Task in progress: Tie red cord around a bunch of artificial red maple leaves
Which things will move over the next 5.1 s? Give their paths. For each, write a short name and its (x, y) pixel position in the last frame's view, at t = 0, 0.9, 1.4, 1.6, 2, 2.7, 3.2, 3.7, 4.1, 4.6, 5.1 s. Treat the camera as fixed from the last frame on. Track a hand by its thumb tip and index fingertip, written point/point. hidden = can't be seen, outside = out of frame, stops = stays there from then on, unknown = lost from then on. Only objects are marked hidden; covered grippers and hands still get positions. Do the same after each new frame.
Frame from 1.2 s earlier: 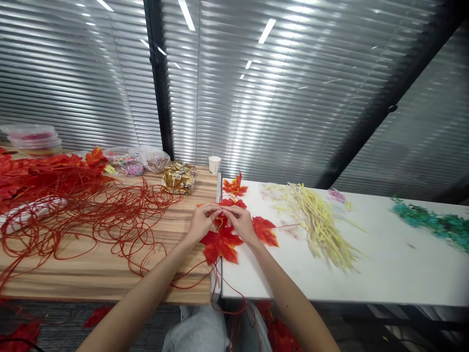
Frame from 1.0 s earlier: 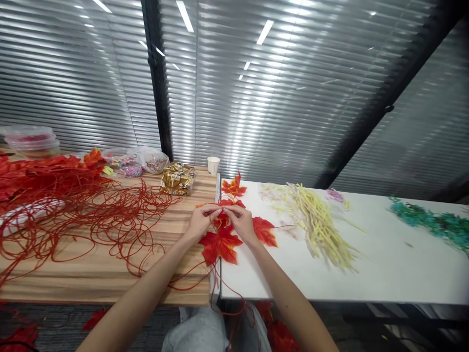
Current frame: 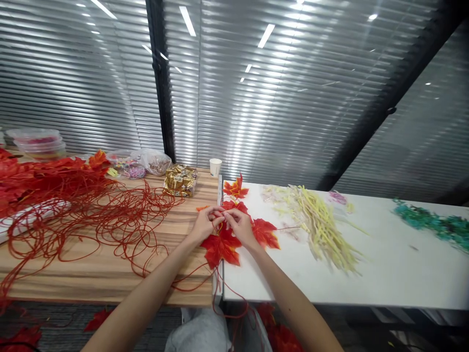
bunch of artificial red maple leaves: (222, 235) (228, 232) (228, 219) (224, 211) (224, 219) (219, 217) (219, 218) (220, 220) (222, 224) stops
long red cord: (216, 272) (219, 269) (218, 258) (218, 254) (218, 254) (217, 255) (217, 256) (217, 259) (218, 263) stops
left hand: (227, 217)/(225, 212) (229, 252)/(233, 216) (226, 226)/(220, 198) (217, 211)/(209, 194) (216, 209)/(220, 208) (213, 206)/(217, 203) (220, 207)/(220, 199) (226, 214)/(224, 200) (227, 218)/(227, 203) stops
right hand: (226, 214)/(222, 216) (248, 201)/(246, 209) (247, 201)/(245, 208) (247, 201)/(245, 206) (239, 205)/(237, 204) (236, 207)/(233, 208) (229, 213)/(224, 210) (228, 217)/(223, 213) (231, 215)/(229, 212) stops

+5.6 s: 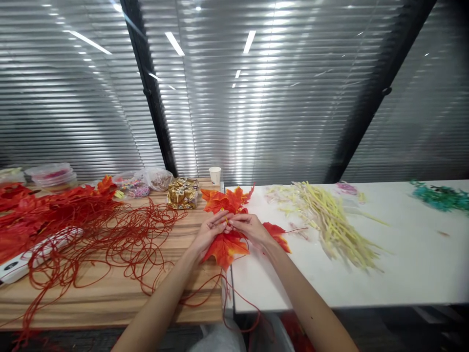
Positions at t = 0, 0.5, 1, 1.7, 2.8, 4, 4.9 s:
left hand: (228, 226)/(228, 212) (231, 227)/(231, 219) (225, 223)/(224, 220) (224, 222)/(221, 220) (221, 222)/(220, 216) (225, 226)/(223, 214) (226, 229)/(226, 212)
right hand: (232, 223)/(229, 223) (231, 225)/(234, 221) (225, 230)/(224, 222) (227, 228)/(222, 223) (225, 226)/(220, 226) (230, 221)/(226, 223) (230, 222)/(225, 225)

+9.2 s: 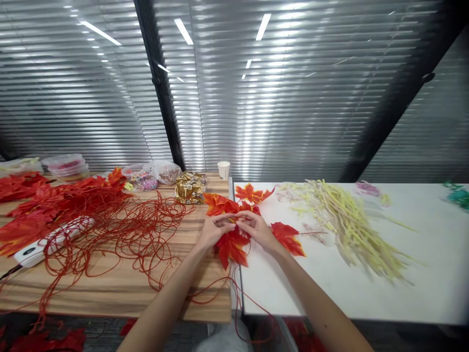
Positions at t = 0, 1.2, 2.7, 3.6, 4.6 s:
bunch of artificial red maple leaves: (231, 235) (232, 237) (240, 221) (265, 205) (261, 210)
long red cord: (230, 277) (231, 278) (234, 270) (237, 246) (236, 239)
left hand: (236, 226)/(235, 215) (238, 232)/(236, 217) (236, 221)/(230, 202) (247, 244)/(247, 241) (244, 233)/(243, 235)
right hand: (239, 223)/(235, 217) (236, 226)/(237, 221) (245, 216)/(247, 213) (286, 202)/(288, 200) (284, 200)/(284, 200)

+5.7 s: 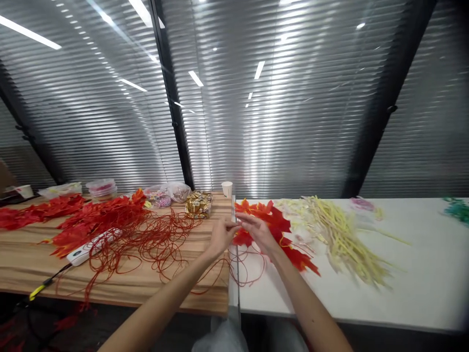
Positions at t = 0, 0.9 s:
bunch of artificial red maple leaves: (262, 224) (269, 237)
left hand: (239, 227)/(243, 227) (235, 225)/(231, 230)
right hand: (245, 225)/(240, 216) (234, 233)/(233, 234)

